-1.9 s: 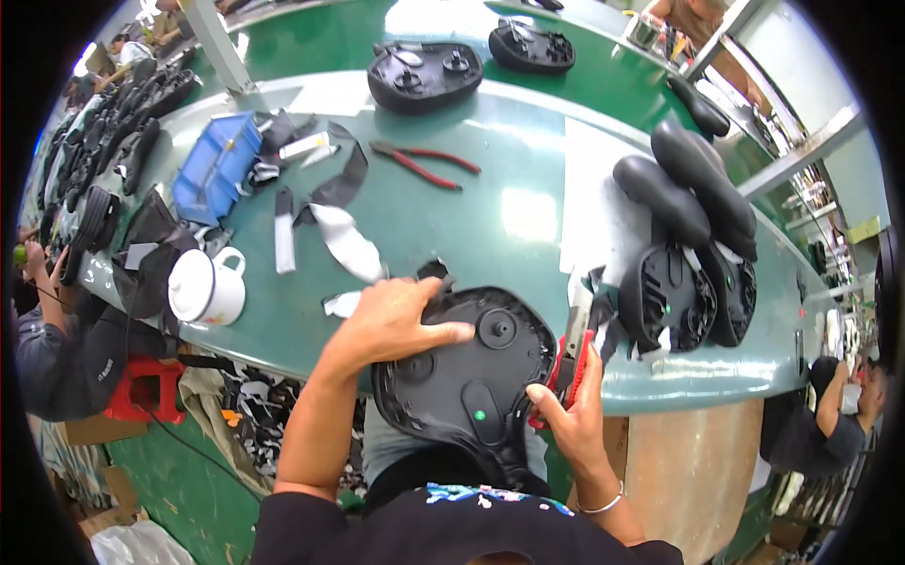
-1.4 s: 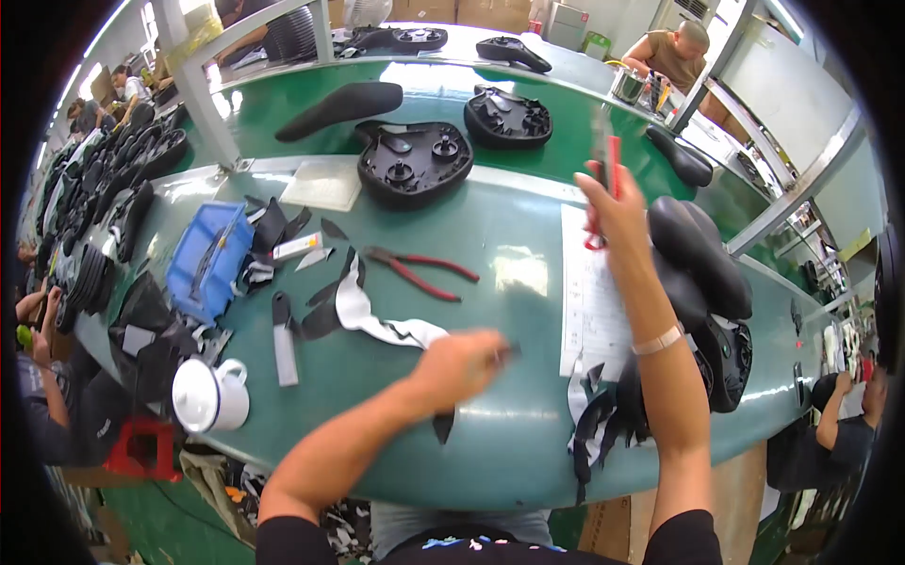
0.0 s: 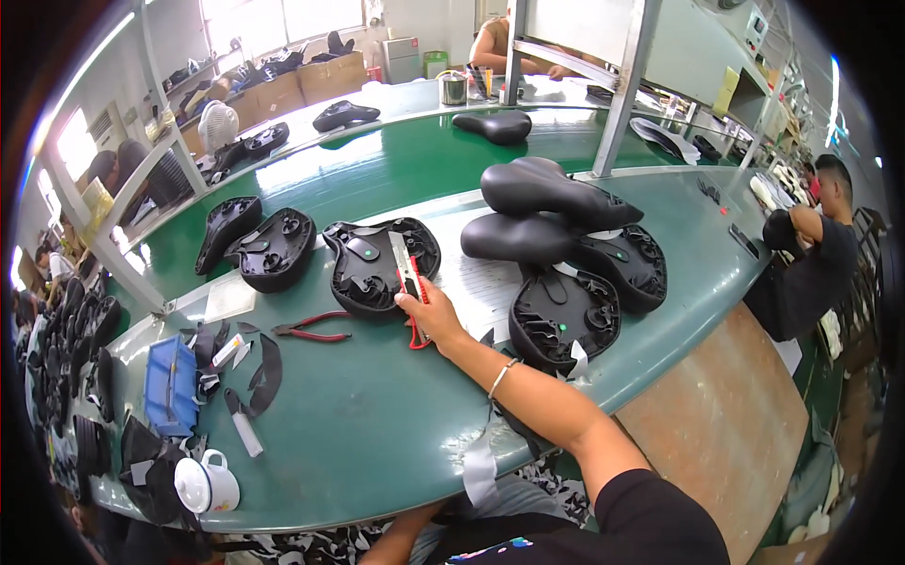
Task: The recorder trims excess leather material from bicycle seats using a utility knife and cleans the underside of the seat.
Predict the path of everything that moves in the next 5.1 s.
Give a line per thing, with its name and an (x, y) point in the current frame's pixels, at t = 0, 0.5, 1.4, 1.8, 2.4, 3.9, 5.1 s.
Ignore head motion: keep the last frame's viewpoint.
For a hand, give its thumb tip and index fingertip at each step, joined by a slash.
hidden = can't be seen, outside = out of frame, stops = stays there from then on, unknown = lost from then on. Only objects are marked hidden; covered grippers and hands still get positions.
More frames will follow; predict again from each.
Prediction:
red utility knife: (412, 290) (404, 301) (457, 447) (449, 399) (468, 458) (450, 427) (434, 381)
black bicycle seat: (379, 264) (371, 283) (368, 431) (348, 447) (360, 460) (365, 459) (386, 457)
black and white leather strip: hidden hidden hidden hidden hidden (325, 402) (251, 420)
left hand: (457, 460)/(442, 446) (315, 379)/(308, 365) (303, 443)/(323, 434) (306, 391)/(316, 386) (313, 421)/(318, 416) (318, 389)/(334, 407) (256, 429)/(279, 421)
right hand: (396, 297)/(400, 290) (389, 312)/(393, 299) (442, 468)/(436, 453) (472, 404)/(434, 374) (488, 479)/(465, 439) (475, 439)/(446, 406) (440, 422)/(427, 366)

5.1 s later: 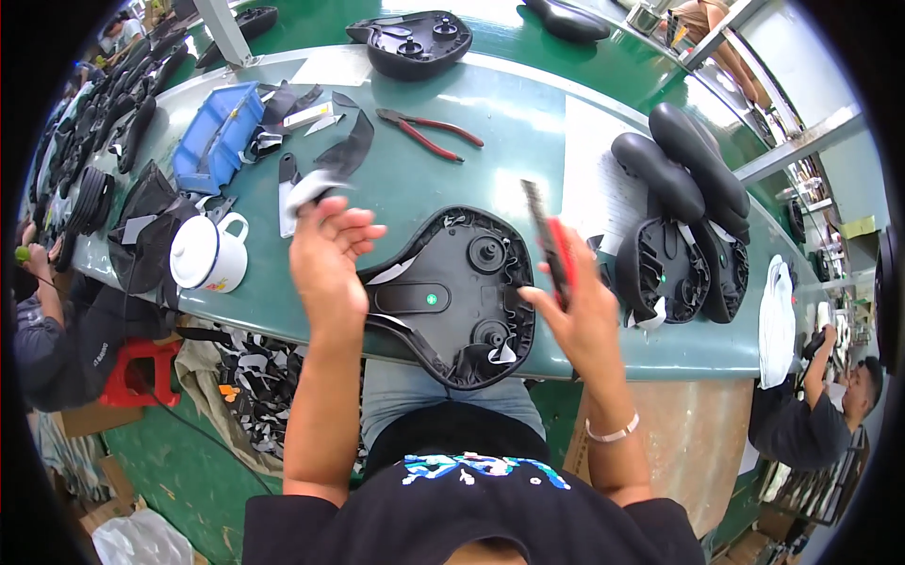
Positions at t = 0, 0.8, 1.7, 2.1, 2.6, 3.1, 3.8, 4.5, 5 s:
red utility knife: (552, 247) (558, 297) (575, 334) (572, 344) (588, 292) (554, 37) (552, 23) (555, 300) (533, 249)
black bicycle seat: (452, 297) (473, 301) (475, 323) (488, 322) (458, 297) outside stops
black bicycle seat: (568, 20) (568, 20) (568, 20) (568, 20) (568, 20) (568, 20) outside (441, 199) (441, 234)
black and white leather strip: (317, 191) (517, 244) (469, 265) (513, 227) (421, 196) (392, 174) (395, 178) hidden hidden
left hand: (318, 203)/(349, 205) (513, 240)/(506, 235) (390, 246)/(392, 245) (491, 126)/(476, 176) (435, 218)/(423, 222) (488, 168)/(476, 168) (484, 163)/(470, 170) (403, 164)/(432, 151) (423, 178)/(429, 176)
right hand: (528, 290)/(555, 229) (563, 323)/(572, 274) (589, 362)/(578, 316) (578, 385)/(582, 333) (583, 298)/(591, 282) (535, 36)/(543, 33) (535, 18)/(542, 17) (537, 336)/(548, 290) (557, 291)/(536, 246)

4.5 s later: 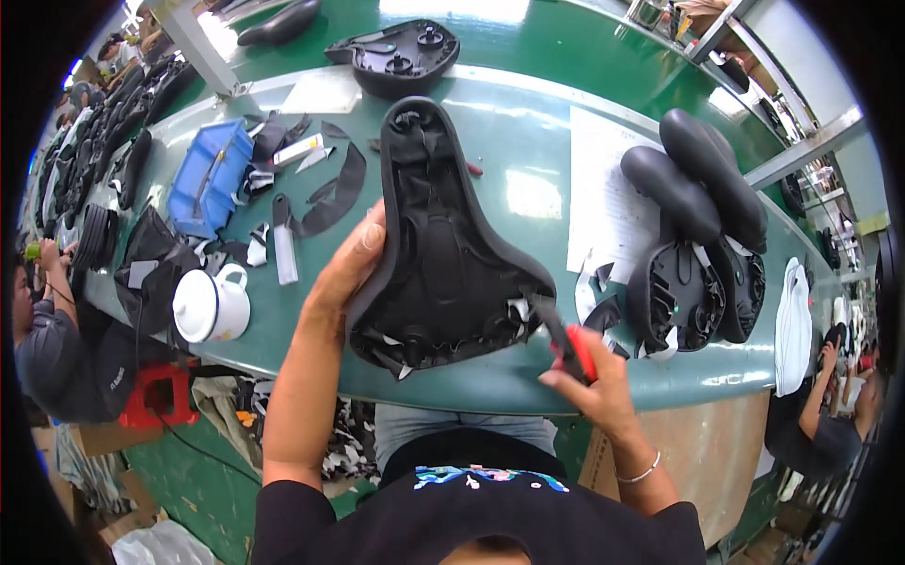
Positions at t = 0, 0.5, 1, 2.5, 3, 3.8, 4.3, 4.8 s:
red utility knife: (566, 345) (543, 290) (575, 311) (549, 375) (538, 344) (571, 380) (547, 379) (548, 439)
black bicycle seat: (438, 261) (441, 295) (426, 349) (464, 391) (452, 343) (447, 410) (442, 412) (433, 75)
black and white leather strip: hidden hidden hidden (513, 347) (493, 241) (388, 328) (410, 293) (139, 311)
left hand: (397, 220)/(432, 193) (421, 230)/(430, 219) (380, 322)/(375, 287) (486, 234)/(505, 286) (482, 232)/(459, 232) (331, 323)/(347, 324) (391, 196)/(389, 242) (218, 211)/(240, 200)
right hand: (547, 381)/(559, 334) (568, 331)/(546, 290) (538, 344)/(574, 284) (557, 411)/(556, 371) (544, 378)/(545, 331) (589, 410)/(575, 367) (576, 418)/(553, 366) (540, 462)/(560, 418)

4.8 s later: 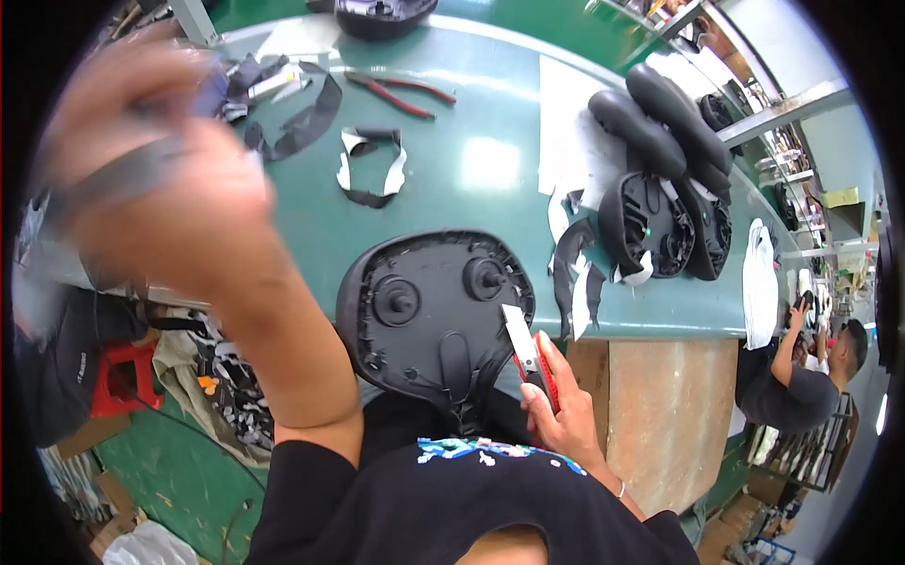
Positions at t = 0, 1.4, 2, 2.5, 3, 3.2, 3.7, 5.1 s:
red utility knife: (532, 360) (609, 261) (555, 256) (517, 304) (551, 188) (514, 156) (538, 176) (531, 250)
black bicycle seat: (646, 226) (472, 294) (411, 273) (414, 276) (400, 256) (404, 258) (436, 247) (438, 232)
black and white leather strip: hidden hidden hidden hidden hidden hidden (504, 188) (467, 142)
left hand: (229, 75)/(247, 74) (477, 229)/(454, 216) (404, 191)/(403, 186) (418, 184)/(413, 191) (337, 219)/(328, 196) (334, 226)/(313, 203) (486, 197)/(469, 193) (448, 82)/(444, 110)
right hand: (525, 384)/(542, 337) (572, 277)/(593, 254) (552, 275)/(559, 220) (534, 340)/(537, 286) (490, 232)/(538, 166) (496, 182)/(506, 141) (524, 212)/(540, 160) (545, 271)/(543, 223)

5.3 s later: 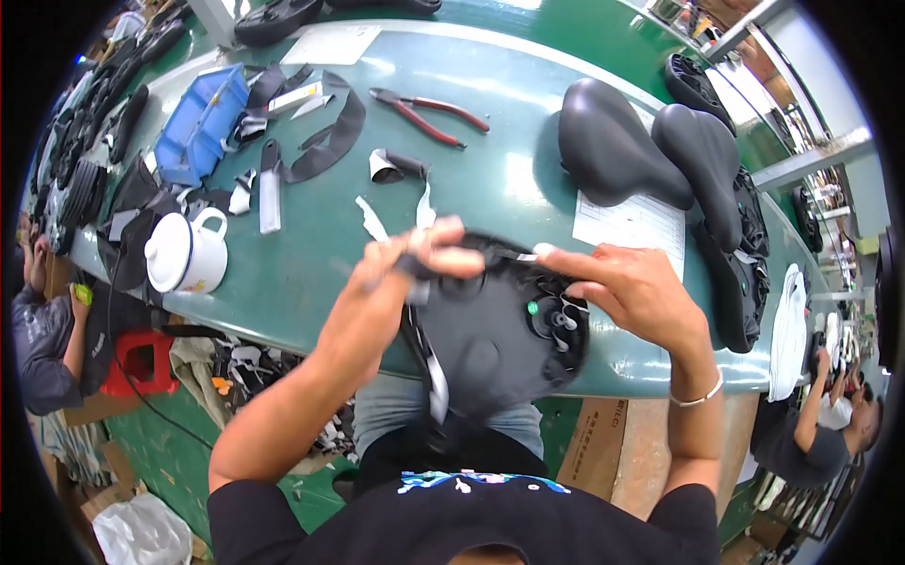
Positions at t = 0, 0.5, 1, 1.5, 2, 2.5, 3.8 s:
red utility knife: (537, 258) (593, 363) (592, 388) (615, 375) (566, 252) (678, 83) (583, 257)
black bicycle seat: (492, 332) (488, 372) (488, 379) (493, 337) (459, 296) (450, 8) (450, 8)
black bicycle seat: hidden hidden hidden hidden hidden (637, 33) (438, 261)
black and white leather strip: (421, 268) (326, 318) (543, 266) (305, 323) hidden hidden hidden
left hand: (412, 234)/(462, 244) (88, 252)/(128, 319) (556, 175)/(563, 200) (225, 358)/(278, 296) (383, 270)/(360, 252) (482, 145)/(477, 155) (466, 164)/(454, 167)
right hand: (572, 291)/(545, 249) (608, 398)/(593, 346) (598, 421)/(602, 365) (573, 398)/(620, 346) (527, 292)/(577, 222) (661, 76)/(667, 70) (583, 287)/(559, 236)

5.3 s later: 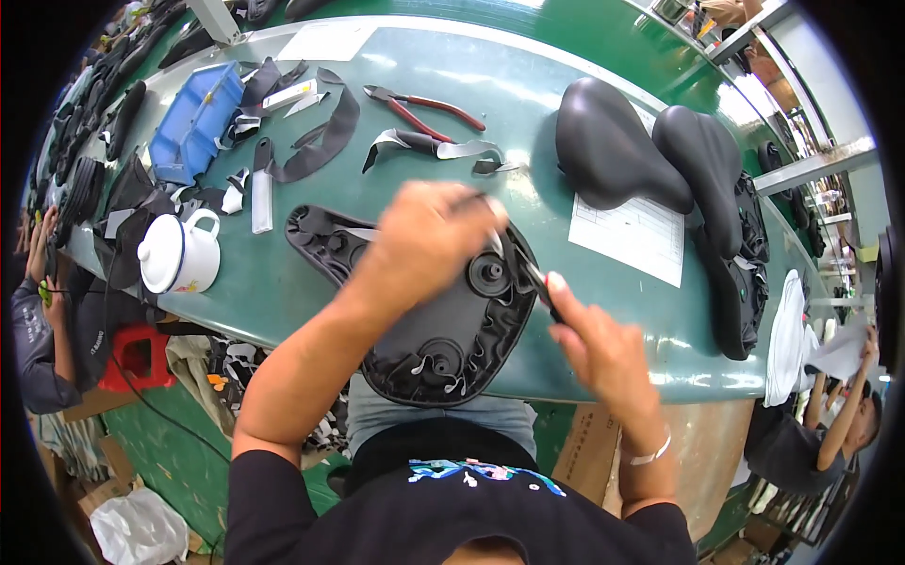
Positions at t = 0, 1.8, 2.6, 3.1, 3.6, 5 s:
red utility knife: (543, 290) (565, 410) (646, 333) (644, 337) (621, 305) (637, 237)
black bicycle seat: (436, 304) (468, 383) outside outside outside hidden
black bicycle seat: (612, 147) (612, 147) (612, 147) (612, 120) (500, 290) (421, 312)
black and white leather strip: (478, 202) (420, 215) (468, 250) (532, 375) stops
left hand: (472, 193)/(475, 221) (346, 102)/(370, 91) (486, 279)/(472, 274) (609, 154)/(573, 115) (435, 262)/(406, 247) (343, 278)/(304, 246)
right hand: (550, 341)/(550, 288) (562, 448)/(580, 394) (633, 330)/(642, 319) (633, 331)/(637, 318) (603, 321)/(618, 293) (584, 262)/(608, 216)

